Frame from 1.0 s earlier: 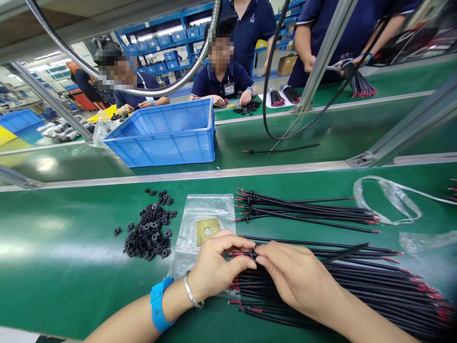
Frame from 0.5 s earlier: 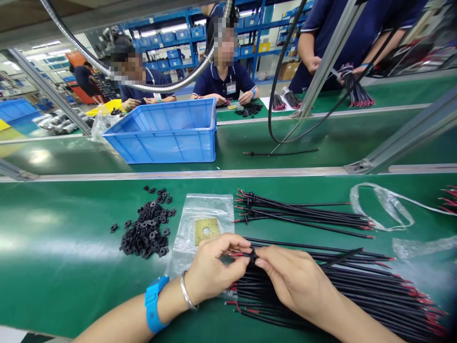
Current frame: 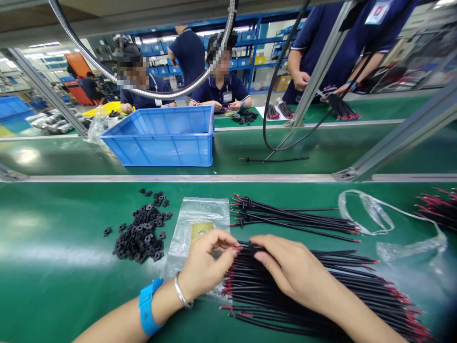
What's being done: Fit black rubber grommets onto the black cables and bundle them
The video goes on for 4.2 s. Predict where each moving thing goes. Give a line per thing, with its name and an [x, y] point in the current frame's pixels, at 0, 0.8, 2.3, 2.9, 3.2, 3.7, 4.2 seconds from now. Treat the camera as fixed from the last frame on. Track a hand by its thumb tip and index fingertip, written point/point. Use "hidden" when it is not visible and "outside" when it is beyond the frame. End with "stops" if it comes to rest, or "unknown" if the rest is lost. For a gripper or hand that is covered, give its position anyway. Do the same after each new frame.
black cable with red wire tips: [296, 255] [294, 215] hidden hidden hidden hidden hidden
black rubber grommet: [248, 250] [254, 208] hidden hidden hidden hidden hidden
black rubber grommet: hidden hidden hidden hidden [174, 218] [195, 216] [209, 225]
left hand: [234, 250]/[235, 244] [212, 230]/[215, 235] [163, 214]/[159, 213] [160, 213]/[162, 211] [171, 221]/[175, 216] [197, 221]/[198, 214] [206, 227]/[209, 228]
right hand: [260, 250]/[252, 245] [267, 216]/[262, 210] [265, 241]/[262, 243] [261, 243]/[257, 244] [262, 240]/[259, 240] [258, 239]/[254, 235] [260, 237]/[253, 231]

